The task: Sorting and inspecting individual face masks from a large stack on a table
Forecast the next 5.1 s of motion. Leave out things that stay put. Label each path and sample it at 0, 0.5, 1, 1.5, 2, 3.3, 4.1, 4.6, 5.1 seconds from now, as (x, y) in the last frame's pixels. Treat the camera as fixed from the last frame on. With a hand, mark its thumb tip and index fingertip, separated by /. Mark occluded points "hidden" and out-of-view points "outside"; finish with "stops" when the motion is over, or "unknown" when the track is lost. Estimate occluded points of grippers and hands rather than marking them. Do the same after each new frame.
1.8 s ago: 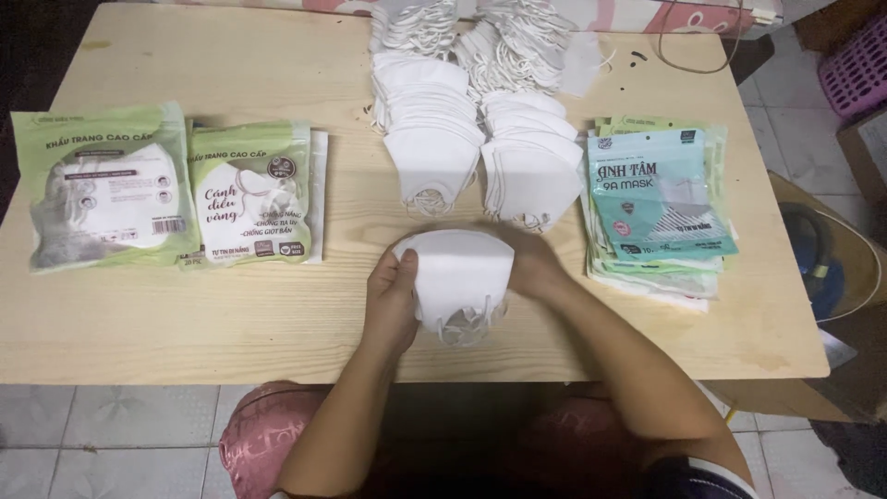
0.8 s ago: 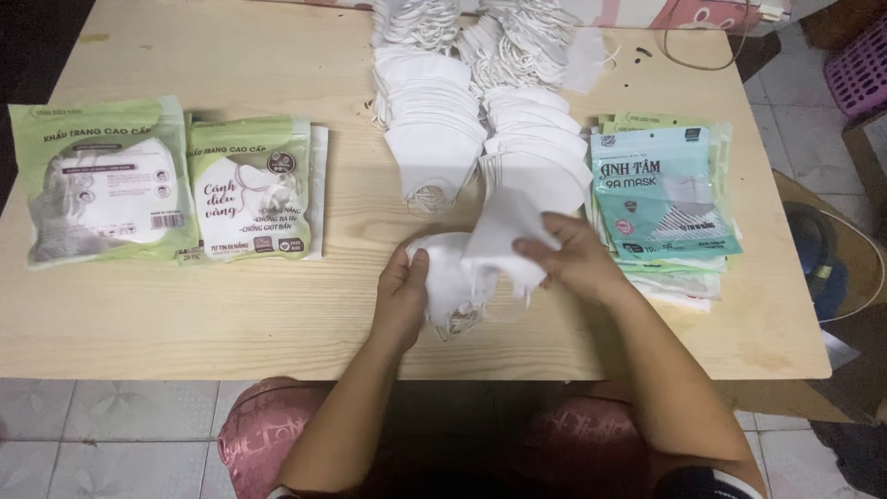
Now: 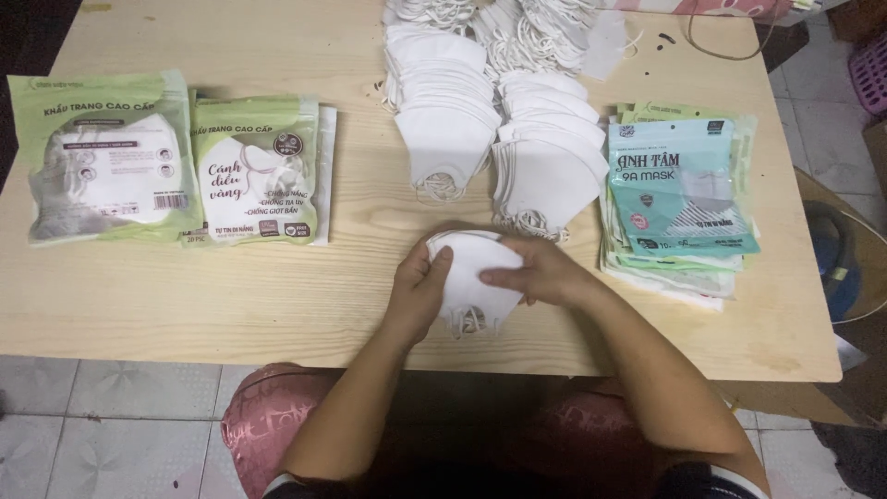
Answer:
white folded face mask: (542, 183) (542, 183) (544, 188) (544, 199) (493, 262) hidden hidden hidden hidden
white folded face mask: hidden hidden hidden hidden (544, 181) (544, 181) (493, 265) (490, 272) (482, 275)
right hand: (476, 277)/(486, 270) (559, 209)/(587, 164) (574, 195)/(574, 180) (578, 195)/(580, 188) (522, 241)/(522, 230) (568, 191)/(573, 167) (511, 248)/(519, 250) (505, 256)/(512, 255) (487, 273)/(493, 230)

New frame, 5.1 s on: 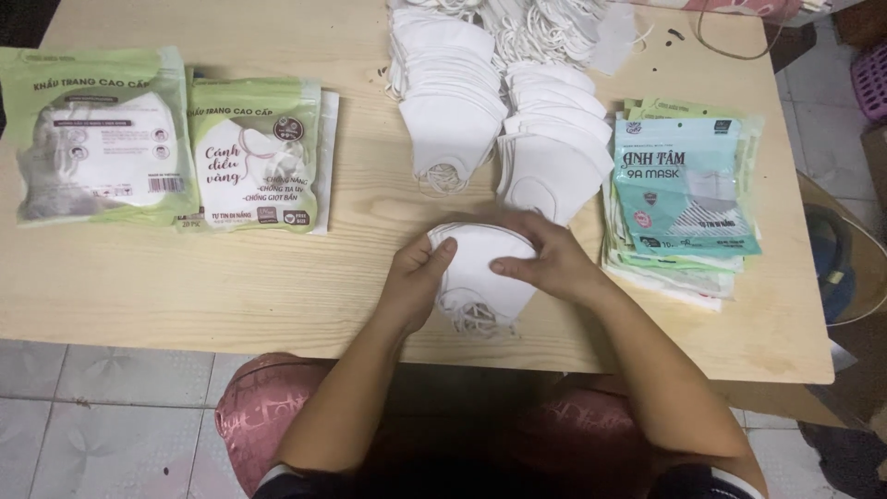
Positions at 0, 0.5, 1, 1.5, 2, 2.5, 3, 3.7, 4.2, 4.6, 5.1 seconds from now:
white folded face mask: (553, 175) (553, 175) (547, 177) (514, 242) (481, 264) hidden hidden hidden hidden hidden hidden
white folded face mask: hidden hidden hidden hidden (549, 175) (549, 175) (543, 183) (487, 258) (482, 263) hidden hidden
left hand: (450, 242)/(458, 229) (460, 258)/(473, 242) (458, 257)/(471, 240) (457, 246)/(465, 233) (446, 234)/(457, 231) (442, 231)/(455, 235) (441, 231)/(452, 232) (430, 224)/(457, 231) (440, 227)/(466, 234) (441, 229)/(462, 242) (444, 230)/(462, 241)
right hand: (488, 266)/(495, 222) (522, 211)/(528, 195) (555, 206)/(583, 158) (536, 217)/(537, 212) (500, 246)/(500, 243) (553, 196)/(586, 147) (574, 178)/(579, 168) (515, 227)/(516, 219) (504, 235)/(505, 230) (541, 192)/(556, 165) (552, 197)/(581, 158)

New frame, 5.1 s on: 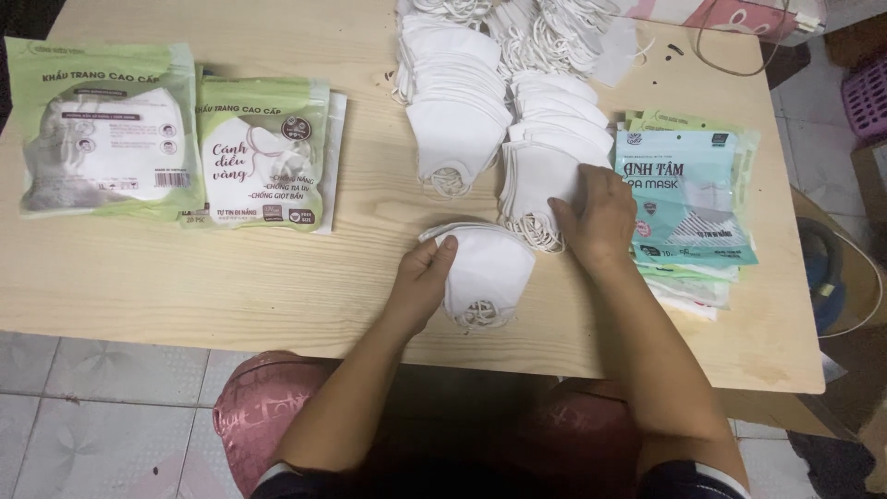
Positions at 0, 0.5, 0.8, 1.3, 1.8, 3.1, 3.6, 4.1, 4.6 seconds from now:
white folded face mask: (546, 182) (546, 182) (545, 182) (541, 188) (505, 265) hidden hidden hidden hidden
white folded face mask: hidden hidden hidden hidden (550, 180) (550, 180) (546, 189) (496, 257) (489, 264)
left hand: (450, 234)/(467, 245) (449, 231)/(467, 239) (447, 230)/(465, 239) (448, 233)/(465, 242) (444, 225)/(464, 236) (458, 247)/(451, 210) (459, 255)/(476, 245) (441, 236)/(461, 245) (452, 233)/(467, 230)
right hand: (555, 204)/(584, 166) (556, 203)/(583, 157) (555, 200)/(580, 160) (576, 189)/(574, 175) (524, 236)/(519, 238) (548, 208)/(582, 161) (583, 186)/(586, 179) (516, 235)/(518, 231) (547, 203)/(543, 200)

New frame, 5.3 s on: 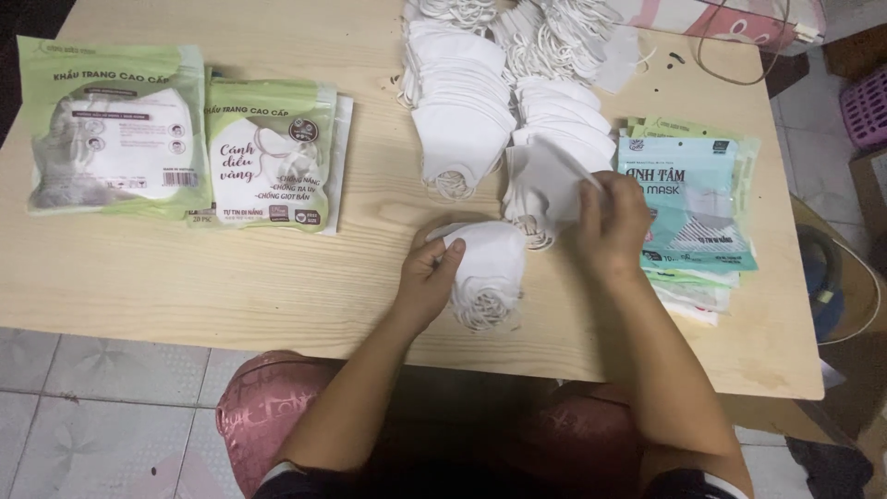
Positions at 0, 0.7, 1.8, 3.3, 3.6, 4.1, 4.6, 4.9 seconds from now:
white folded face mask: (559, 180) (499, 261) hidden hidden hidden hidden hidden hidden
white folded face mask: hidden hidden (537, 197) (488, 267) hidden hidden hidden hidden
white folded face mask: hidden hidden hidden (541, 200) (541, 200) (539, 203) (544, 231) (499, 264)
right hand: (588, 185)/(592, 181) (520, 238)/(520, 230) (548, 211)/(573, 170) (509, 244)/(507, 251) (541, 208)/(553, 184) (546, 217)/(566, 184) (571, 215)/(576, 207) (520, 240)/(520, 236)

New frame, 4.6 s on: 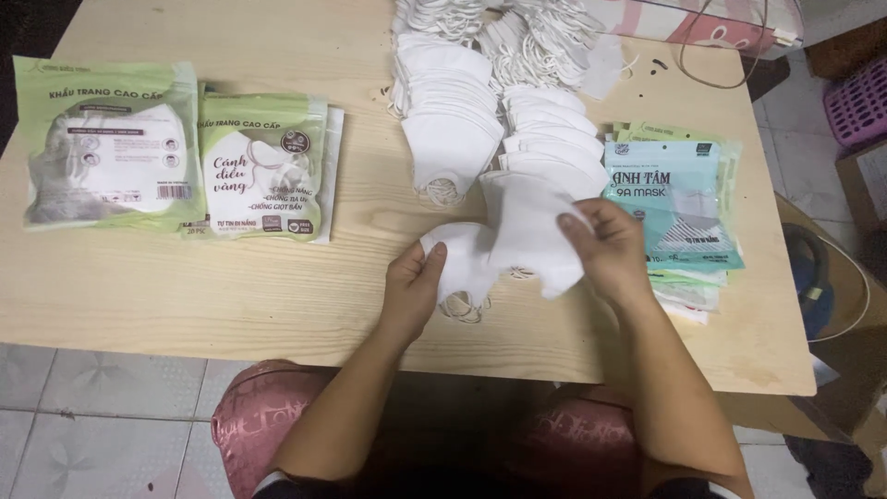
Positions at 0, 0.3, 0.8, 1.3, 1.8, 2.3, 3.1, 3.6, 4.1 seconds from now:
white folded face mask: (535, 236) (493, 269) (482, 271) hidden hidden hidden hidden hidden hidden
white folded face mask: hidden (532, 205) (532, 205) (532, 205) (544, 211) (483, 271) hidden hidden hidden
right hand: (561, 219)/(566, 211) (512, 245)/(513, 241) (503, 243)/(502, 242) (533, 226)/(546, 191) (580, 208)/(580, 198) (500, 247)/(499, 248) (532, 223)/(552, 186) (534, 228)/(551, 186) (548, 211)/(555, 200)

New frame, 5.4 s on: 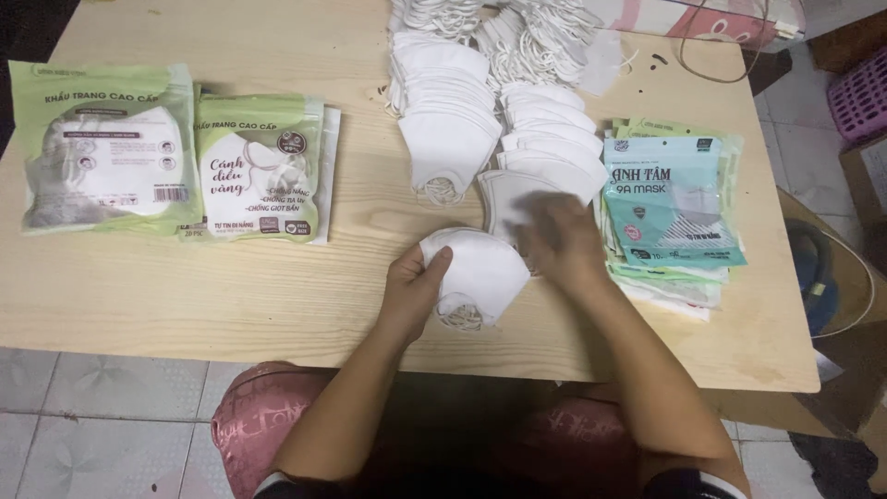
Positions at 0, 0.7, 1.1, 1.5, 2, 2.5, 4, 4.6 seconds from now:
white folded face mask: (521, 202) (525, 208) (546, 193) (493, 260) (478, 271) hidden hidden hidden
white folded face mask: hidden hidden hidden (528, 199) (528, 199) (521, 206) (483, 271) hidden
right hand: (510, 224)/(522, 204) (545, 216)/(553, 194) (575, 204)/(582, 194) (506, 243)/(515, 243) (488, 260)/(497, 261) (537, 225)/(550, 190) (533, 217)/(545, 191) (542, 228)/(550, 204)

